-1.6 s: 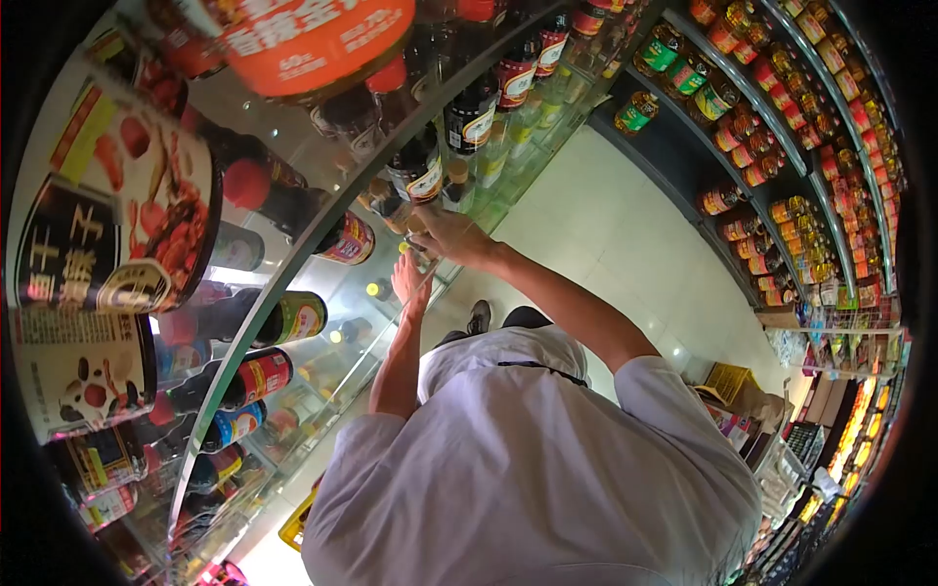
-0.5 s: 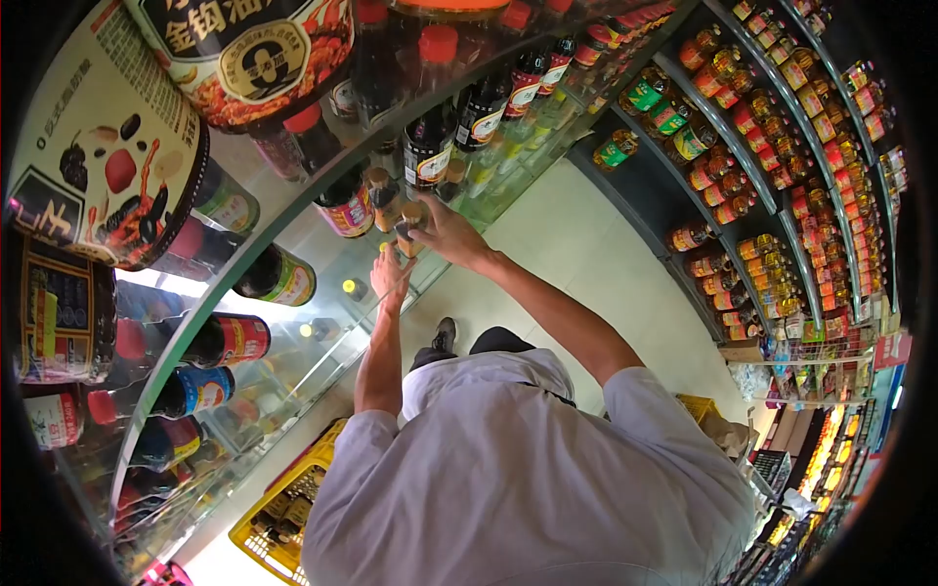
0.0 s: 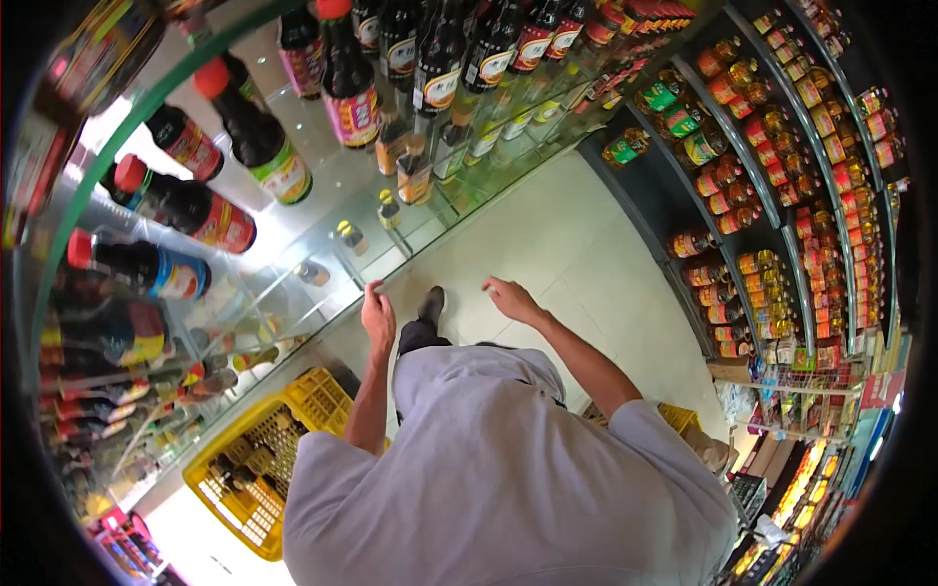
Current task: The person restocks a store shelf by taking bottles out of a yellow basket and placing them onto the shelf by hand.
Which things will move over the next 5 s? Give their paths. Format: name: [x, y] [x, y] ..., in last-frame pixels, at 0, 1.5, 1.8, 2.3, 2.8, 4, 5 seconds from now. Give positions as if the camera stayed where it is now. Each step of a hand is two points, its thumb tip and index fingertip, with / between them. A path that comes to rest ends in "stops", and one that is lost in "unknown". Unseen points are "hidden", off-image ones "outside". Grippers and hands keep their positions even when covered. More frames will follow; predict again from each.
dark vinegar bottle with yellow label: hidden [289, 472] [289, 472] [303, 454] [276, 563] [519, 544] [388, 307]
left hand: [381, 294]/[381, 287] [274, 541]/[272, 536] [272, 529]/[267, 524] [292, 535]/[291, 530] [303, 541]/[277, 531] [504, 511]/[510, 495] [358, 270]/[375, 271]
right hand: [491, 292]/[485, 286] [336, 473]/[318, 461] [311, 452]/[294, 440] [315, 442]/[303, 432] [279, 562]/[284, 556] [496, 572]/[501, 570] [416, 341]/[413, 317]

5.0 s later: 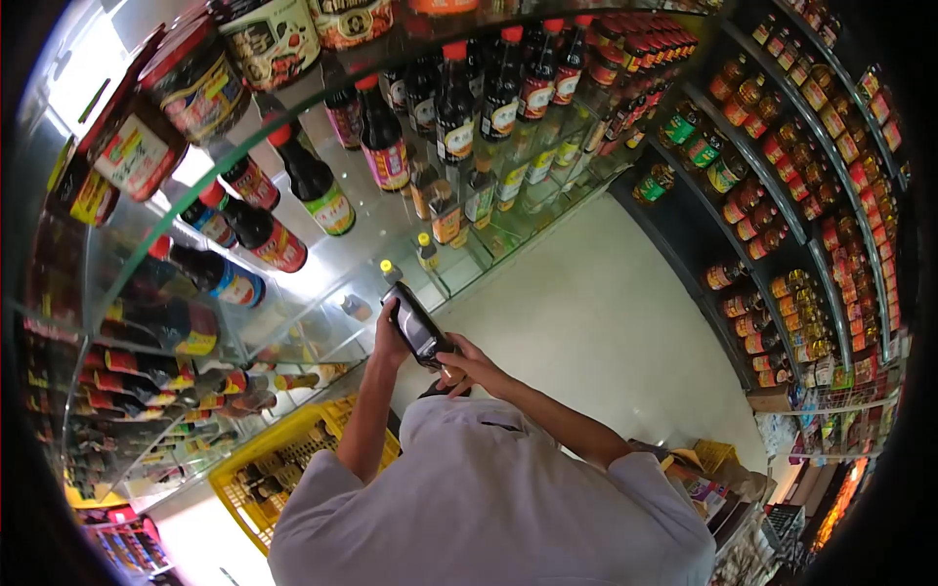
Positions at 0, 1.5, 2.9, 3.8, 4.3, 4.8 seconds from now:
dark vinegar bottle with yellow label: [418, 328] [377, 227] hidden [370, 199] stops
left hand: [394, 297]/[409, 299] [381, 229]/[377, 206] [365, 191]/[355, 171] [352, 220]/[332, 208] [416, 351]/[418, 343] [468, 458]/[463, 450]
right hand: [440, 355]/[441, 338] [377, 209]/[374, 229] [462, 250]/[455, 259] [505, 303]/[498, 301] [503, 336]/[492, 334] [498, 429]/[491, 430]

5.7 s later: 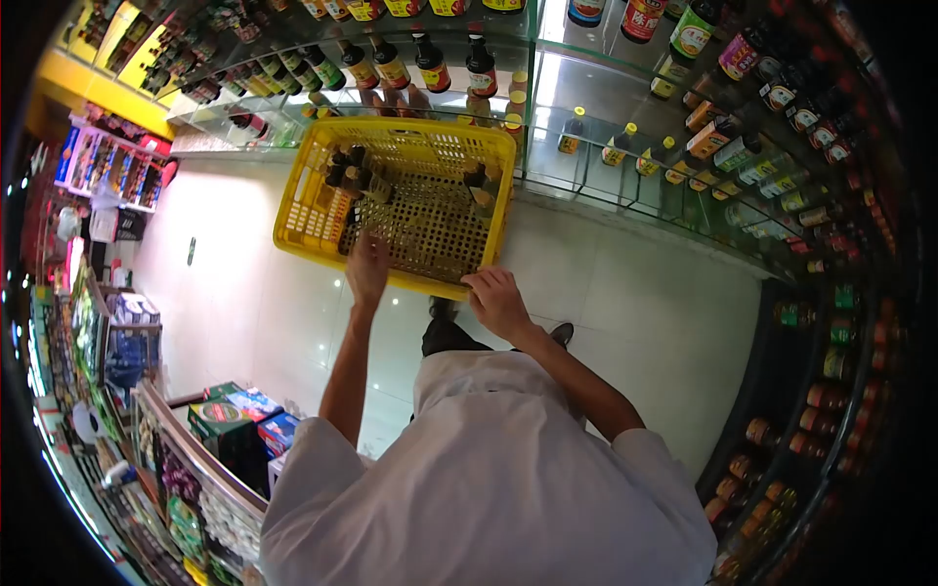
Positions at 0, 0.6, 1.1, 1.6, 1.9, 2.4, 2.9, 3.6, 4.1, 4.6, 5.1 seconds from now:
dark vinegar bottle with yellow label: [356, 180] [359, 178] [342, 180] [380, 211] [483, 276] [622, 357] [688, 298] [680, 139] [683, 126] [676, 123] [676, 122]
left hand: [384, 240]/[379, 226] [365, 173]/[361, 170] [349, 179]/[344, 170] [374, 264]/[371, 203] [464, 285]/[469, 231] [563, 366]/[587, 328] [608, 318]/[602, 318] [662, 135]/[664, 150] [673, 122]/[672, 134] [667, 118]/[666, 129] [666, 114]/[667, 129]
right hand: [474, 292]/[469, 278] [431, 280]/[433, 270] [366, 224]/[380, 194] [358, 234]/[408, 203] [446, 292]/[529, 251] [653, 350]/[668, 349] [676, 292]/[693, 289] [679, 166]/[688, 168] [689, 155]/[695, 155] [683, 150]/[691, 150] [683, 145]/[691, 143]

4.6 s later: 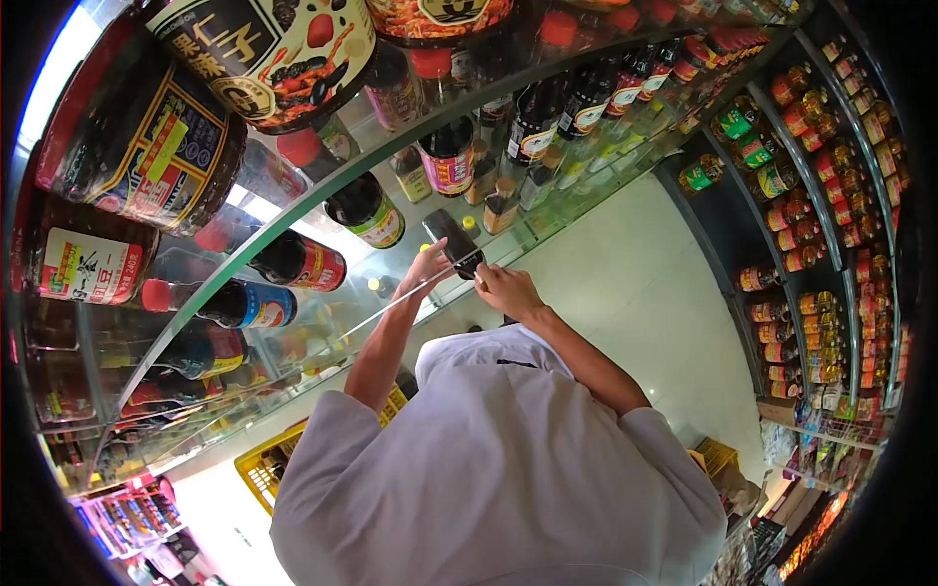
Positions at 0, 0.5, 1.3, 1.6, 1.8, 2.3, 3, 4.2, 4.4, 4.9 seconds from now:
dark vinegar bottle with yellow label: [454, 245] [453, 243] [432, 222] [424, 205] [421, 202] [424, 207] stops
left hand: [444, 238]/[453, 245] [439, 237]/[454, 242] [435, 236]/[422, 205] [434, 218]/[414, 193] [431, 214]/[416, 190] [430, 208]/[417, 183] [431, 206]/[418, 187] [439, 310]/[440, 306] [482, 402]/[487, 393] [448, 501]/[446, 490]
right hand: [481, 281]/[487, 277] [477, 276]/[482, 270] [434, 227]/[441, 204] [441, 211]/[442, 190] [439, 210]/[440, 186] [434, 207]/[445, 206] [441, 218]/[442, 197] [604, 389]/[599, 382] [612, 427]/[608, 422] [532, 417]/[526, 415]

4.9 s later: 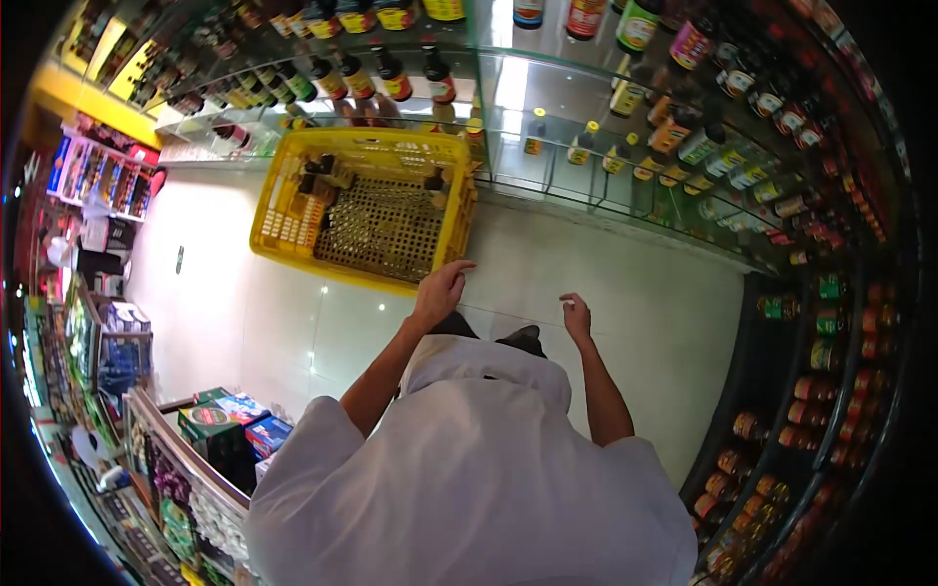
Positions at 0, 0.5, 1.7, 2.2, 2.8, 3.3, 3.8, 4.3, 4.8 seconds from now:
dark vinegar bottle with yellow label: [331, 168] [331, 168] [331, 168] [330, 169] [327, 176] [311, 194] [368, 245] [543, 303] [584, 241]
left hand: [461, 277]/[470, 266] [343, 270]/[350, 262] [395, 163]/[389, 164] [324, 160]/[317, 153] [327, 162]/[324, 158] [287, 204]/[271, 175] [330, 260]/[355, 247] [533, 333]/[536, 303] [590, 267]/[581, 229]
right hand: [565, 304]/[561, 298] [470, 262]/[463, 266] [421, 273]/[444, 266] [429, 264]/[455, 243] [333, 181]/[344, 155] [281, 193]/[296, 169] [356, 178]/[370, 172] [594, 271]/[602, 258] [628, 207]/[648, 210]

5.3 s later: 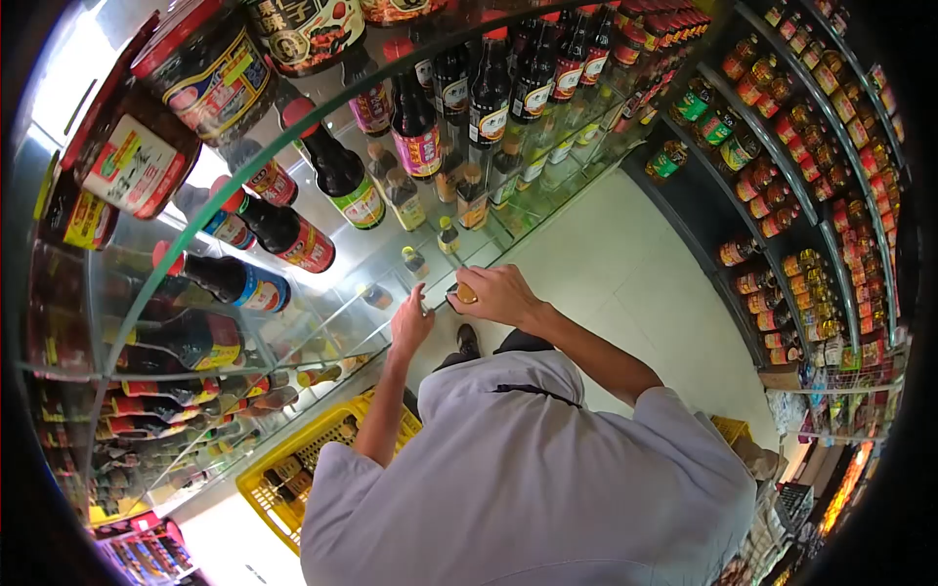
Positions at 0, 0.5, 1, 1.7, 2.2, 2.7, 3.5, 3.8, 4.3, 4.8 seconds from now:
dark vinegar bottle with yellow label: [462, 296] [445, 265] [443, 253] [424, 245] [425, 236] [422, 223] stops
left hand: [434, 309]/[422, 284] [421, 260]/[438, 262] [423, 252]/[432, 258] [426, 255]/[416, 249] [435, 257]/[422, 249] [397, 227]/[380, 206] [409, 216]/[400, 201] [388, 220]/[383, 200] [385, 188]/[374, 171] [383, 186]/[376, 172]
right hand: [457, 297]/[465, 282] [448, 283]/[460, 271] [451, 275]/[461, 264] [428, 239]/[431, 223] [416, 219]/[422, 207] stops

